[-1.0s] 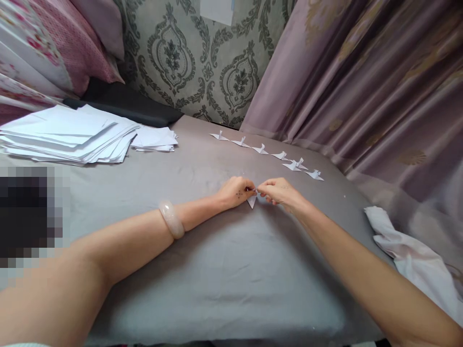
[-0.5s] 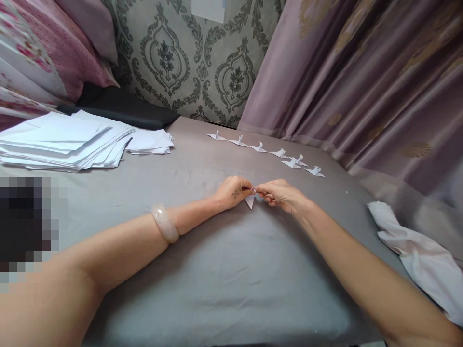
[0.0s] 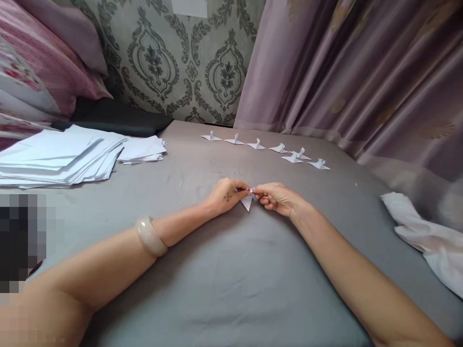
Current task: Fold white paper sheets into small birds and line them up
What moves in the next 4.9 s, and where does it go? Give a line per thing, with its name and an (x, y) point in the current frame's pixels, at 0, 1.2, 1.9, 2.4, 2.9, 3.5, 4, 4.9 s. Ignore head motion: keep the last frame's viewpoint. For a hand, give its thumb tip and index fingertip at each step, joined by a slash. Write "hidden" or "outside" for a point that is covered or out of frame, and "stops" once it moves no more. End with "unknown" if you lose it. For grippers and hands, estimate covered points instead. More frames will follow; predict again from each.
white folded paper bird: (247, 200) (246, 198) (247, 194) (244, 189) (244, 193) (244, 198) stops
left hand: (250, 192)/(250, 195) (249, 188)/(250, 193) (241, 192)/(238, 195) (241, 193)/(241, 194) (239, 197)/(241, 185) (242, 195)/(243, 193) stops
right hand: (253, 191)/(256, 193) (253, 190)/(251, 189) (259, 185)/(253, 181) (253, 192)/(251, 193) (249, 193)/(245, 196) stops

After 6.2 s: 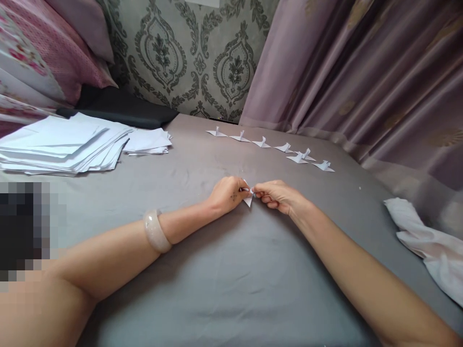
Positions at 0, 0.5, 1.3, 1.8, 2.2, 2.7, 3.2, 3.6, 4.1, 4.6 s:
white folded paper bird: (249, 197) (250, 193) (253, 193) (251, 192) (237, 177) (232, 176) (239, 173) (280, 154) stops
left hand: (249, 193)/(250, 196) (250, 193)/(251, 196) (251, 193)/(253, 197) (248, 187)/(249, 191) (235, 173)/(235, 175) (222, 181)/(220, 175) (236, 171)/(232, 174) (272, 154)/(268, 155) stops
right hand: (254, 191)/(257, 193) (253, 192)/(258, 194) (256, 192)/(259, 195) (259, 186)/(260, 189) (260, 185)/(261, 188) (280, 178)/(281, 182) (279, 186)/(275, 188) (275, 191)/(272, 189) unknown

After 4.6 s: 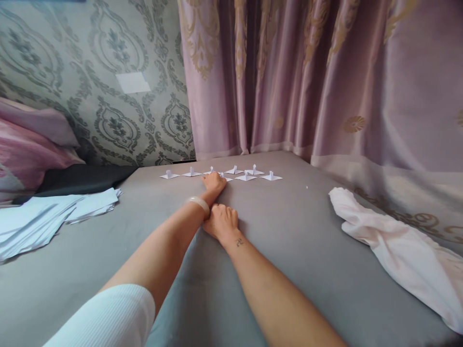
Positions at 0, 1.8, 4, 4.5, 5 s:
small white square paper sheet: hidden hidden hidden (99, 198) (101, 171)
left hand: (222, 179)/(220, 181) (24, 207)/(30, 205) unknown
right hand: (211, 218)/(213, 214) (213, 213)/(217, 220) (214, 214)/(214, 219) (213, 208)/(215, 200) (207, 214)/(204, 211)

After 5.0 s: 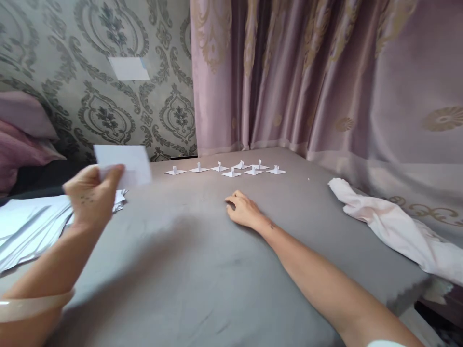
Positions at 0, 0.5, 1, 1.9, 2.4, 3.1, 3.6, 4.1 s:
small white square paper sheet: (124, 165) (215, 206) (218, 216) (219, 215) (220, 214) (222, 215) (222, 201) (223, 220)
left hand: (121, 168)/(118, 174) (209, 205)/(209, 208) (204, 215)/(201, 198) (208, 223)/(207, 227) (208, 218)/(202, 225) (216, 223)/(218, 219) (212, 208)/(215, 210) (214, 220)/(216, 218)
right hand: (229, 207)/(224, 204) (231, 200)/(229, 208) (239, 222)/(225, 206) (232, 218)/(232, 223) (231, 217)/(238, 220) (239, 219)/(226, 217) (242, 209)/(235, 202) (233, 224)/(221, 223)

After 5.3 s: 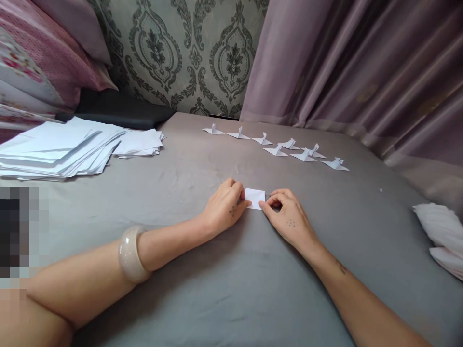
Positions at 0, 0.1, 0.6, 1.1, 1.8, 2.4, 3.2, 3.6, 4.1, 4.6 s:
left hand: (247, 202)/(244, 201) (248, 201)/(248, 201) (253, 208)/(245, 210) (247, 207)/(245, 207) (242, 196)/(239, 200) (242, 195)/(237, 200) (238, 199)/(244, 203) (231, 212)/(234, 217) (234, 206)/(231, 213) (241, 199)/(242, 201)
right hand: (262, 202)/(267, 208) (262, 202)/(266, 204) (267, 206)/(255, 194) (264, 206)/(256, 203) (260, 199)/(258, 205) (257, 197)/(261, 205) (259, 204)/(246, 204) (253, 213)/(244, 202) (262, 210)/(255, 209) (269, 203)/(263, 199)

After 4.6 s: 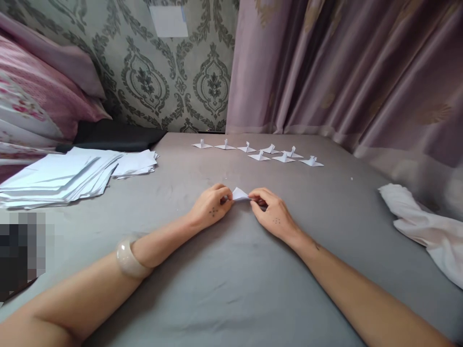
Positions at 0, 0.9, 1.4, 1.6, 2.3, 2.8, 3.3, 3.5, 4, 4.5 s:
small white square paper sheet: (240, 195) (248, 196) (247, 199) (248, 199) (247, 201) (246, 202) (246, 200) (244, 200) (238, 200) (238, 200)
left hand: (230, 200)/(231, 202) (242, 198)/(239, 196) (243, 197)/(240, 197) (242, 197)/(240, 196) (242, 199)/(240, 191) (242, 199)/(241, 196) (249, 209)/(248, 195) (241, 207)/(244, 193) (239, 192)/(239, 192) (228, 191)/(222, 185)
right hand: (254, 201)/(249, 198) (249, 203)/(252, 186) (253, 194)/(246, 192) (255, 193)/(245, 195) (253, 195)/(247, 195) (249, 205)/(244, 193) (251, 202)/(245, 202) (252, 198)/(250, 197) (251, 197)/(254, 190) (259, 202)/(252, 198)

